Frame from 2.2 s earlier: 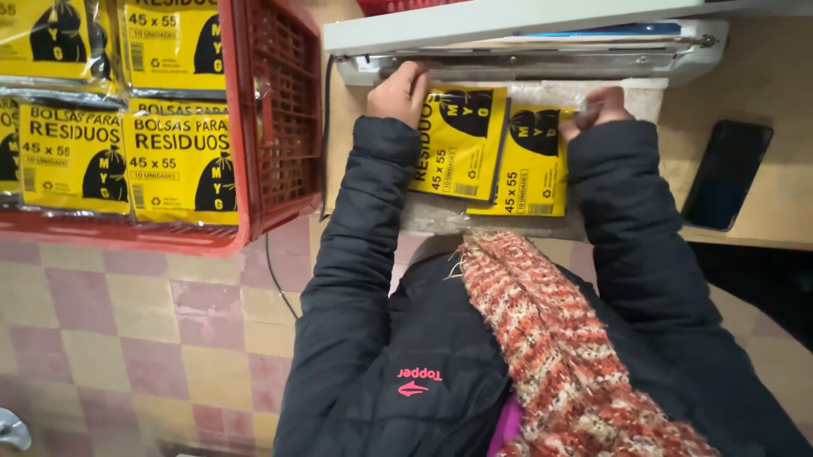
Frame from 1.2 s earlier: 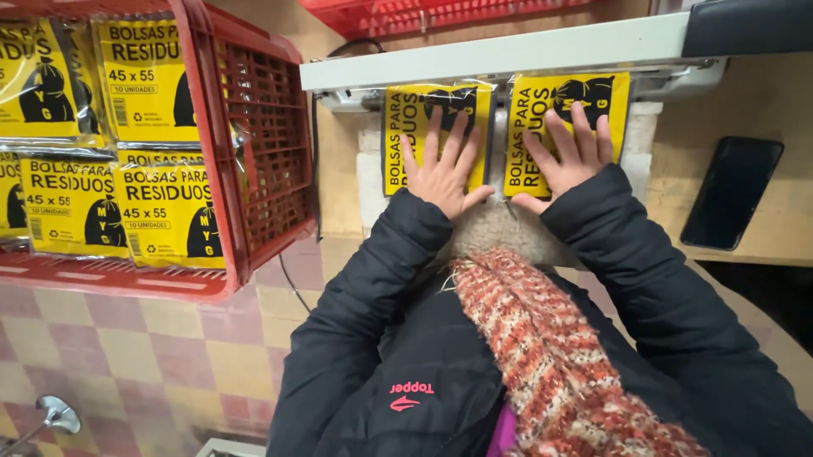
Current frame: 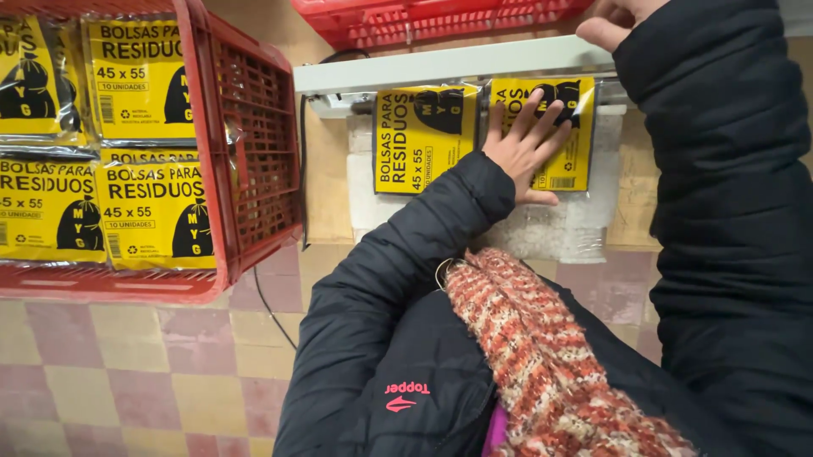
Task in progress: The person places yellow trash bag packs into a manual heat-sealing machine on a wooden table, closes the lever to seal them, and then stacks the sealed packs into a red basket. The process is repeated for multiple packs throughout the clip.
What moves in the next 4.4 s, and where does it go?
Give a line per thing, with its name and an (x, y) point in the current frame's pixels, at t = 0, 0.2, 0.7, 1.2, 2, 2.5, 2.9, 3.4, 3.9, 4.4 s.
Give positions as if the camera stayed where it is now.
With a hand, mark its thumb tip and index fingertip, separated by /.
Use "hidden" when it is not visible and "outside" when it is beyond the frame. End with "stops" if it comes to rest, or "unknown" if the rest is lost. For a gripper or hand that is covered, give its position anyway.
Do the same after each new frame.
gray heat sealer lever with black handle: (521, 55) (514, 62) (507, 63) (504, 57) (497, 67) (498, 72) (505, 56) (493, 63) (494, 65) (501, 58)
left hand: (554, 206)/(564, 121) (552, 211)/(560, 129) (472, 201)/(464, 140) (512, 212)/(515, 141) (468, 201)/(447, 194) (363, 182)/(371, 193) (345, 189)/(338, 188) (376, 168)/(350, 153) (388, 159)/(354, 138) (399, 144)/(355, 127)
right hand: (606, 30)/(619, 18) (575, 43)/(592, 32) (575, 37)/(589, 27) (570, 36)/(584, 28) (556, 63)/(576, 40) (556, 69)/(577, 45) (560, 59)/(584, 37) (545, 60)/(565, 39) stops

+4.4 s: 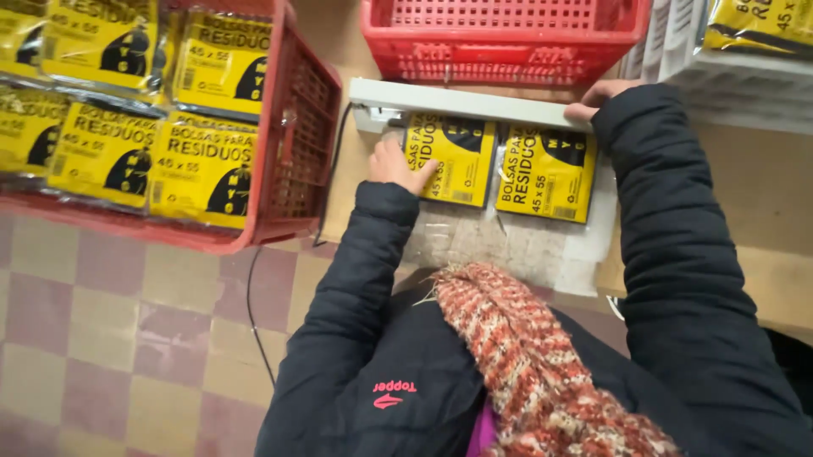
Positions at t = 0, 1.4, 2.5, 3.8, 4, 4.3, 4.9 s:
yellow trash bag pack: (448, 157) (433, 182) (426, 1) stops
yellow trash bag pack: (546, 171) (522, 195) hidden outside stops
gray heat sealer lever with black handle: (527, 110) (316, 165) stops
black smartphone: hidden (677, 238) (708, 210) hidden hidden hidden hidden
left hand: (433, 160)/(397, 139) (407, 186)/(395, 167) unknown
right hand: (569, 110)/(587, 96) (555, 188)/(569, 180) (674, 220)/(753, 213) outside unknown

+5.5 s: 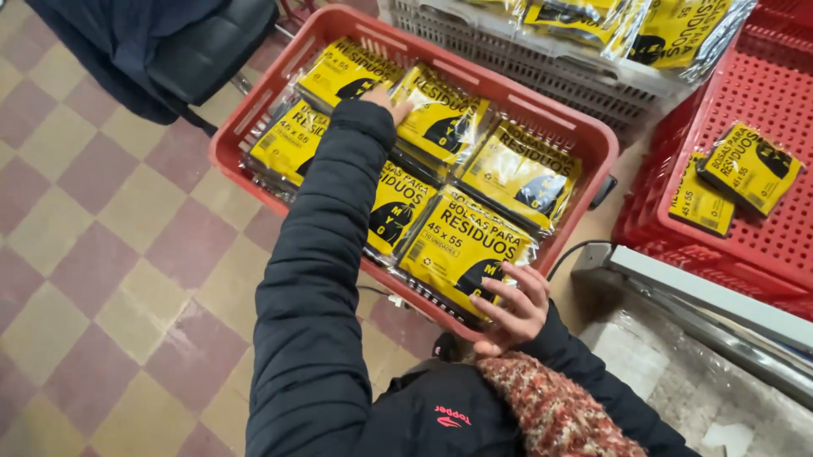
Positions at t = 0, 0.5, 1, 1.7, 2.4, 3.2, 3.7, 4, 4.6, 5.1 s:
stack of yellow trash bag packs: (438, 117) (441, 111) (445, 111) (428, 85) (614, 272) (592, 289) (562, 254) stops
stack of yellow trash bag packs: (521, 174) (521, 174) (521, 174) (521, 174) (521, 174) (521, 174) (528, 148) (536, 142) (640, 237) (554, 263)
left hand: (410, 99)/(380, 94) (419, 95)/(402, 98) (423, 90)/(429, 102) (391, 83)/(399, 73) (580, 300)/(579, 278) (515, 271)/(514, 267) (510, 134)/(505, 141) (520, 116)/(515, 113) (571, 253)/(541, 211) (515, 286)/(505, 275)
right hand: (475, 347)/(476, 296) (469, 345)/(475, 297) (480, 350)/(487, 301) (489, 339)/(501, 295) (644, 312)/(650, 287) (584, 308)/(585, 290) (617, 326)/(617, 317) (627, 331)/(624, 325) (644, 348)/(643, 270) (559, 271)/(577, 253)

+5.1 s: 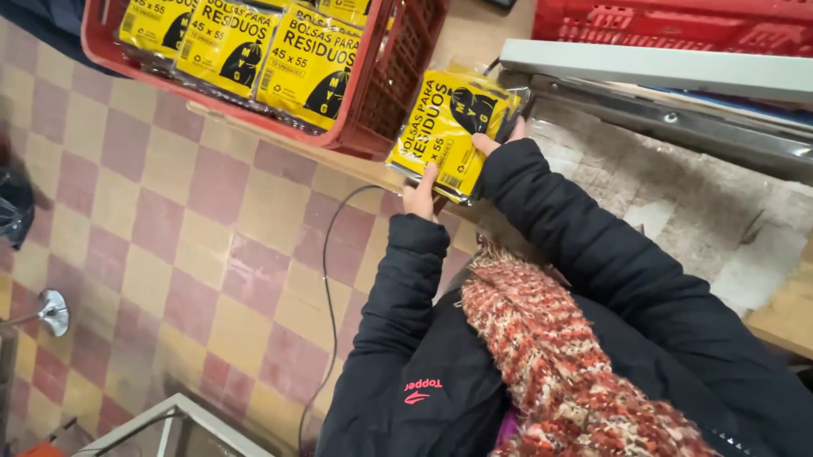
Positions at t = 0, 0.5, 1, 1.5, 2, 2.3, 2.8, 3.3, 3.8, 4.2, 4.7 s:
gray heat sealer lever with black handle: (705, 69) (705, 69) (705, 69) (705, 69) (705, 69) (705, 69) (705, 69) (685, 78) (670, 85) (667, 88) (670, 97)
stack of yellow trash bag packs: (455, 131) (464, 116) (451, 116) (453, 85) stops
yellow trash bag pack: hidden hidden (453, 116) (472, 120) (602, 179) (599, 152) (608, 141) (610, 135) (605, 144) (612, 150) (612, 150)
yellow trash bag pack: hidden hidden hidden hidden hidden hidden hidden hidden hidden (411, 73) (394, 49)
left hand: (430, 168)/(424, 158) (386, 126)/(367, 135) (465, 181)/(467, 154) (467, 158)/(433, 112) (570, 123)/(572, 125) (567, 89)/(559, 86) (569, 89)/(551, 95) (602, 210)/(633, 151) (589, 211)/(616, 150) (424, 90)/(401, 80) (387, 78)/(382, 71)
right hand: (477, 137)/(497, 109) (488, 112)/(516, 83) (488, 124)/(511, 93) (515, 151)/(521, 142) (676, 147)/(677, 145) (667, 113)/(674, 115) (730, 209)/(773, 210) unknown

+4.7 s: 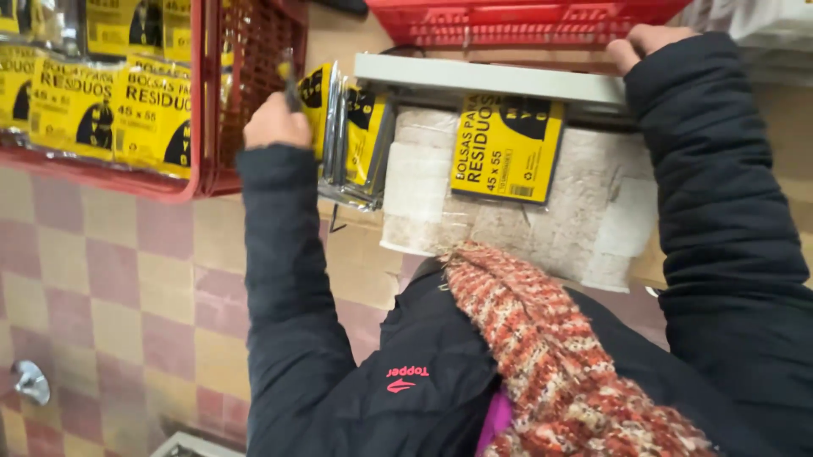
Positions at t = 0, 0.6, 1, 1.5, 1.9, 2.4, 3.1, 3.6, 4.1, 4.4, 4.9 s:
gray heat sealer lever with black handle: (559, 86) (556, 89) (566, 83) (591, 53) (591, 53) (591, 53) (571, 54) (543, 82) (550, 81) (557, 74) (586, 63)
yellow trash bag pack: (508, 147) (508, 147) (508, 147) (540, 134) (691, 175) (734, 190) stops
yellow trash bag pack: (292, 86) (455, 194) (467, 194) (471, 194) (497, 159) (505, 154) (519, 137) stops
yellow trash bag pack: hidden hidden hidden hidden hidden hidden hidden (313, 113) (324, 114) (443, 161) (467, 170)
left hand: (293, 116)/(288, 109) (437, 160)/(403, 148) (438, 150)/(424, 145) (438, 154)/(437, 150) (463, 118)/(462, 117) (464, 105)/(467, 103) (471, 100)/(456, 107) (353, 140)/(327, 133) (339, 139)/(336, 130) (468, 187)/(455, 173) (449, 150)/(421, 132)
right hand: (616, 51)/(633, 56) (611, 43)/(632, 48) (622, 40)/(645, 49) (563, 128)/(600, 119) (715, 183)/(741, 185) (568, 114)/(591, 106) (583, 16)/(598, 15) (590, 40)/(605, 49) (586, 42)/(605, 42) (594, 36)/(610, 39) (590, 78)/(607, 80)

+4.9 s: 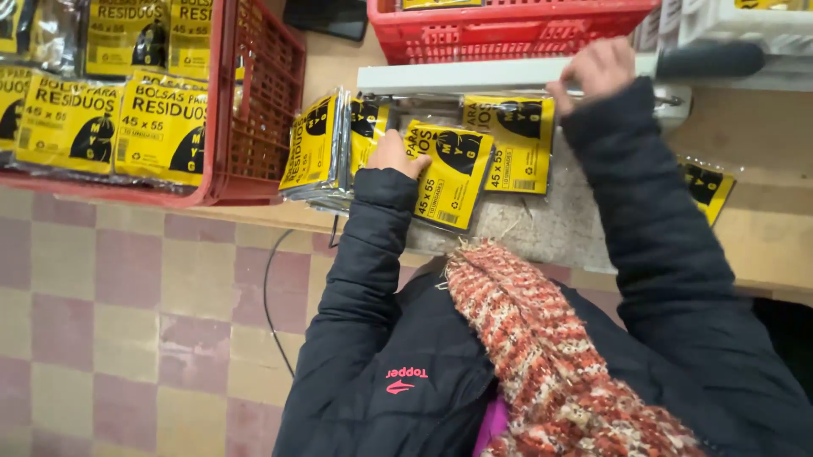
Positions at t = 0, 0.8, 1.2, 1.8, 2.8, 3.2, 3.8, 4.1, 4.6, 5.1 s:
gray heat sealer lever with black handle: (553, 71) (559, 66) (559, 66) (559, 66) (516, 84) (516, 73) (543, 68) (563, 6) stops
yellow trash bag pack: (508, 143) (683, 176) (695, 175) (695, 175) (695, 175) (695, 175) (695, 175) (695, 175) hidden hidden
yellow trash bag pack: (445, 175) (485, 200) (495, 199) (491, 148) (495, 142) (495, 142) (495, 142) (520, 129) (658, 164) (674, 176)
yellow trash bag pack: hidden hidden hidden hidden (309, 135) (421, 156) (440, 169) (445, 167) (463, 173) (479, 170)
left hand: (425, 158)/(398, 141) (460, 177)/(460, 166) (456, 166)/(459, 158) (451, 107)/(437, 107) (320, 152)/(308, 148) (447, 172)/(431, 167) (420, 159)/(403, 149) (420, 159)/(404, 145) (429, 148)/(424, 140) (440, 135)/(438, 133)
right hand: (556, 86)/(571, 88) (684, 191)/(704, 190) (555, 177)/(556, 166) (541, 102)/(558, 102) (514, 75)/(543, 74) (513, 67)/(542, 64) (551, 62)/(563, 55) (545, 122)/(577, 104) (670, 173)/(689, 173) (534, 125)/(542, 120)

